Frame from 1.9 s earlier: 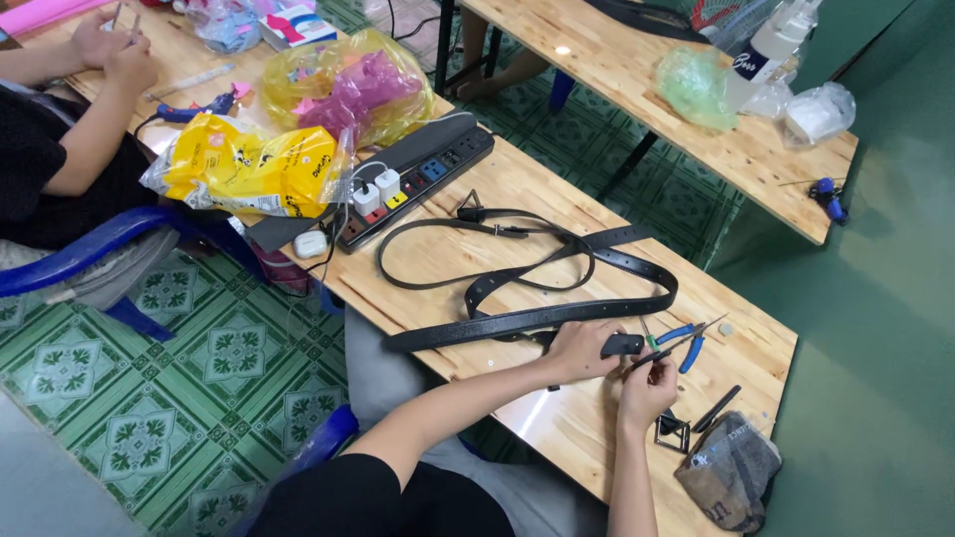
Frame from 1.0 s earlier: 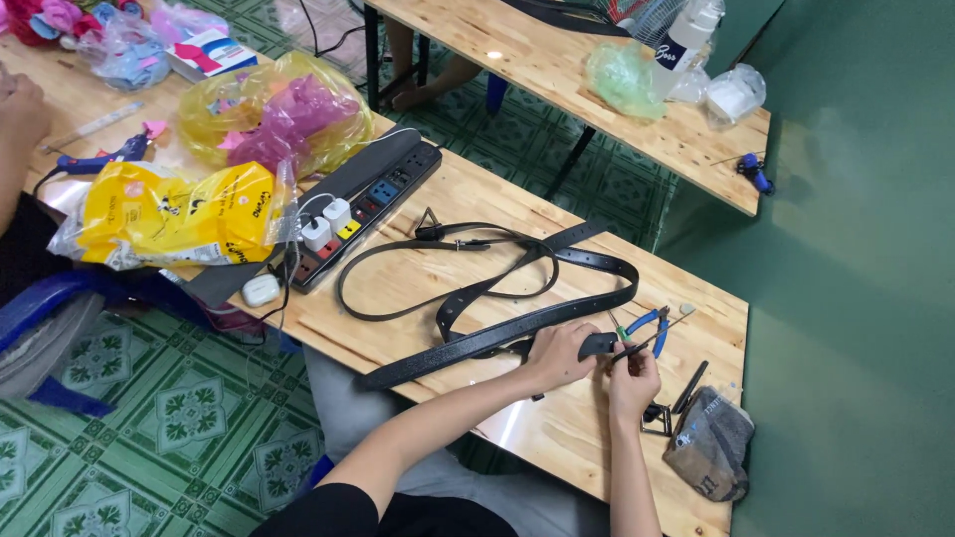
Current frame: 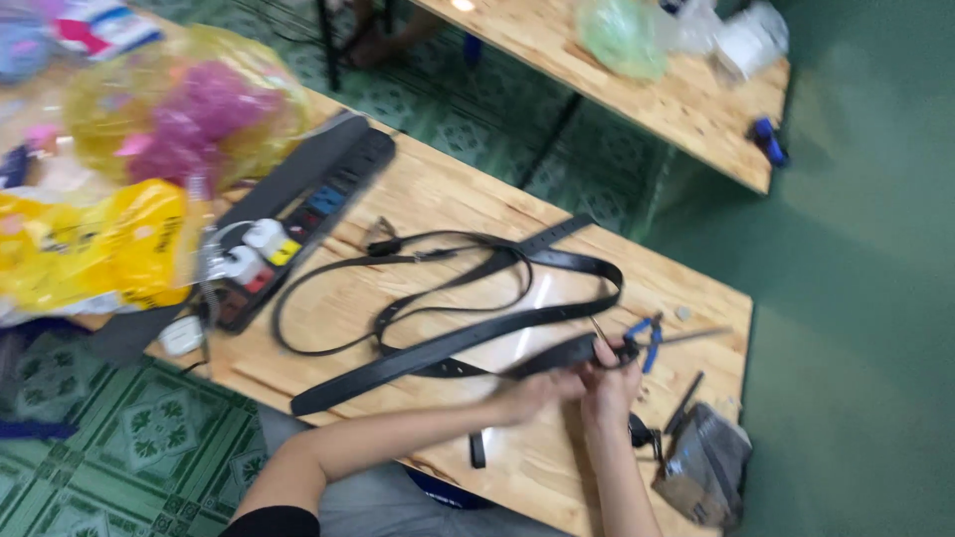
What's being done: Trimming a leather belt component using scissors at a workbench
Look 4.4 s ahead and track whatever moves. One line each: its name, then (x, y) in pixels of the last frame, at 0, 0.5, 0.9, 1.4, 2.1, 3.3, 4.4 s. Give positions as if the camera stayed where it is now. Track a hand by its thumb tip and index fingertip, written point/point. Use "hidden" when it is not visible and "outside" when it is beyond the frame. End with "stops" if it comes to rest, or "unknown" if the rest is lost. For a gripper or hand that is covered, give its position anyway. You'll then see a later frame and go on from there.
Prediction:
black-handled scissors: (654, 345) (644, 325) (637, 324) (618, 324) (609, 328) (571, 334) (577, 340)
black leather belt without buckle: (470, 336) (490, 293) (489, 294) (492, 291) (470, 292) (460, 292) (452, 291)
left hand: (571, 375)/(596, 382) (563, 310)/(567, 314) (568, 324)/(569, 325) (581, 312)/(578, 315) (566, 306)/(567, 295) (538, 289)/(529, 281) (538, 291)/(539, 275)
right hand: (595, 341)/(608, 341) (592, 315)/(605, 317) (588, 323)/(595, 321) (577, 326)/(581, 323) (593, 325)/(596, 332) (581, 354)/(589, 356) (586, 358)/(602, 361)

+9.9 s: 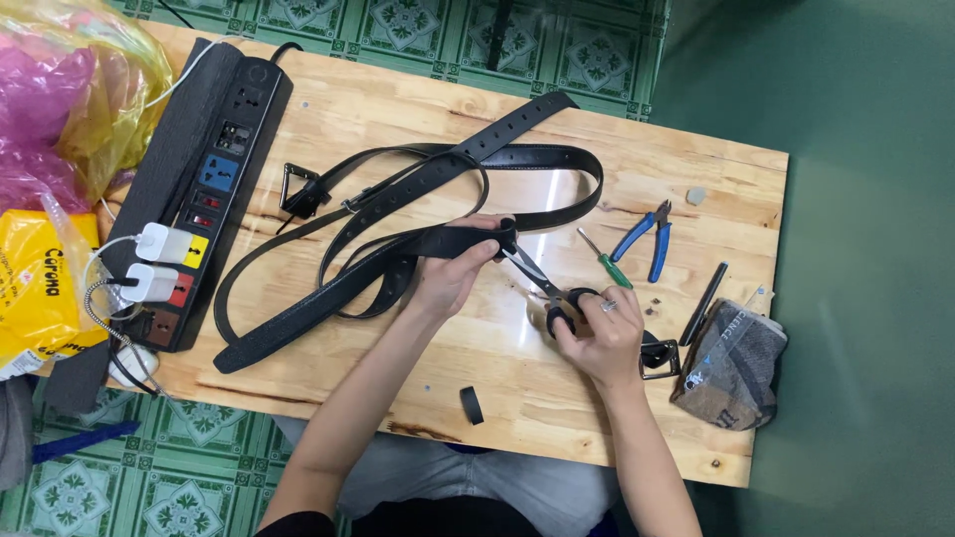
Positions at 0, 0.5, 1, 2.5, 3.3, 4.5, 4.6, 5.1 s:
left hand: (498, 246)/(497, 223) (497, 244)/(488, 229) (495, 241)/(487, 225) (487, 239)/(482, 220) (491, 244)/(491, 220) (487, 238)/(498, 221) (487, 238)/(501, 221) (485, 228)/(496, 211)
right hand: (558, 308)/(577, 310) (546, 308)/(560, 308) (541, 315)/(550, 316) (548, 317)/(562, 315) (559, 314)/(575, 312) stops

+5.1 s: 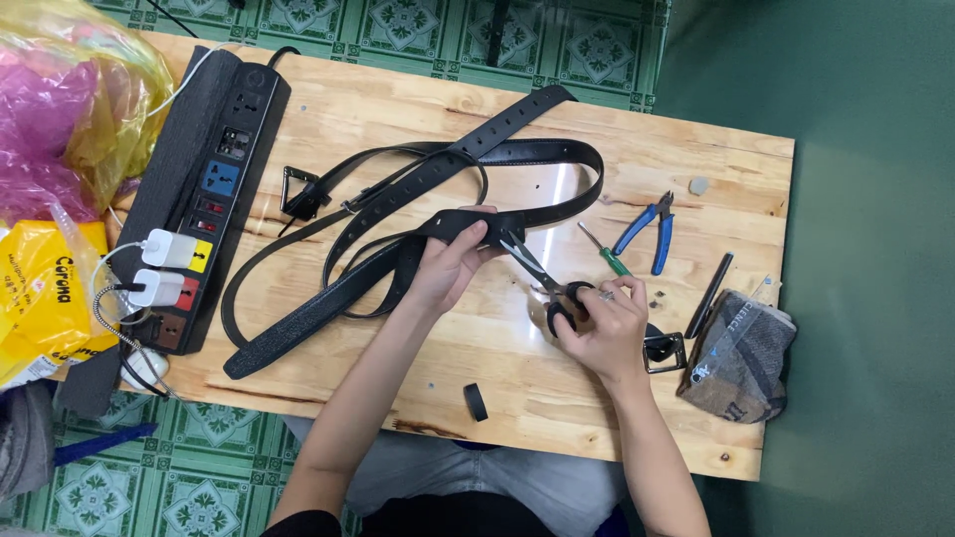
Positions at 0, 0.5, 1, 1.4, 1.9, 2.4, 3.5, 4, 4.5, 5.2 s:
black-handled scissors: (548, 282) (547, 282) (544, 281) (545, 279) (546, 280) (539, 290) (534, 286) (531, 291) (529, 297) (563, 274)
right hand: (559, 308)/(575, 308) (556, 306)/(574, 308) (553, 306)/(572, 306) (555, 307)/(572, 305) (558, 304)/(576, 304) (548, 321)/(564, 325) (547, 317)/(564, 319) (550, 326)/(562, 325) (547, 329)/(558, 327) (554, 300)/(556, 310)

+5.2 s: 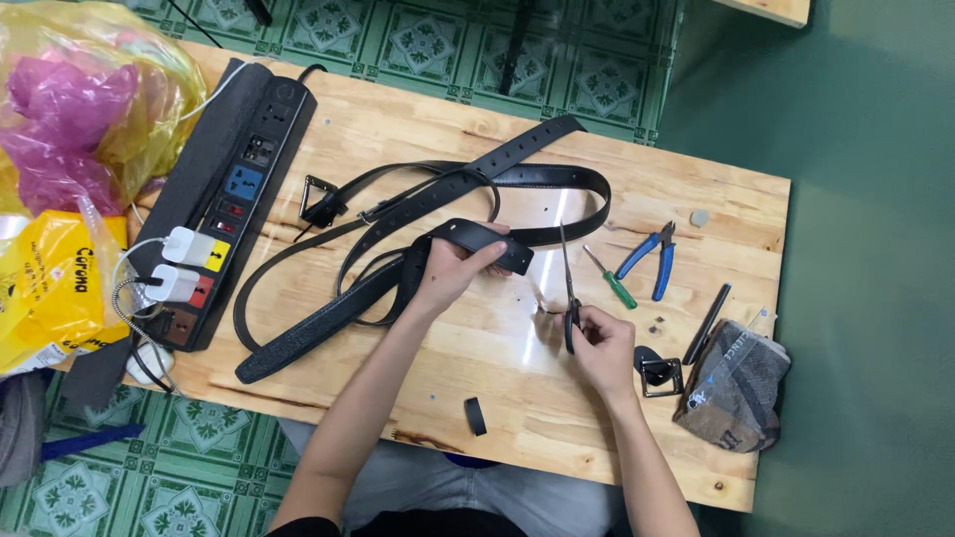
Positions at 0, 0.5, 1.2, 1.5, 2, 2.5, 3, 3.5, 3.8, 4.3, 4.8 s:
black-handled scissors: (570, 294) (573, 288) (569, 285) (567, 285) (564, 287) (563, 284) (572, 290) (569, 288) (567, 288) (615, 275) (608, 271)
black leather belt without buckle: (389, 276) (389, 276) (389, 276) (387, 275) (386, 277) (385, 277) (411, 268) (415, 270) (409, 273) stops
left hand: (503, 247)/(508, 230) (505, 251)/(510, 231) (503, 249)/(506, 229) (503, 246)/(507, 229) (502, 243)/(508, 227) (518, 268)/(511, 243) (548, 281)/(538, 250) (533, 276)/(531, 246) (533, 267)/(526, 241) (528, 261)/(524, 238) (518, 269)/(519, 244)
right hand: (560, 318)/(562, 328) (563, 313)/(562, 324) (559, 315)/(560, 327) (557, 314)/(560, 326) (556, 317)/(558, 329) (556, 316)/(557, 326) (560, 309)/(564, 320) (563, 316)/(569, 323) (573, 314)/(580, 313) (598, 299)/(604, 303) (594, 291)/(599, 295)

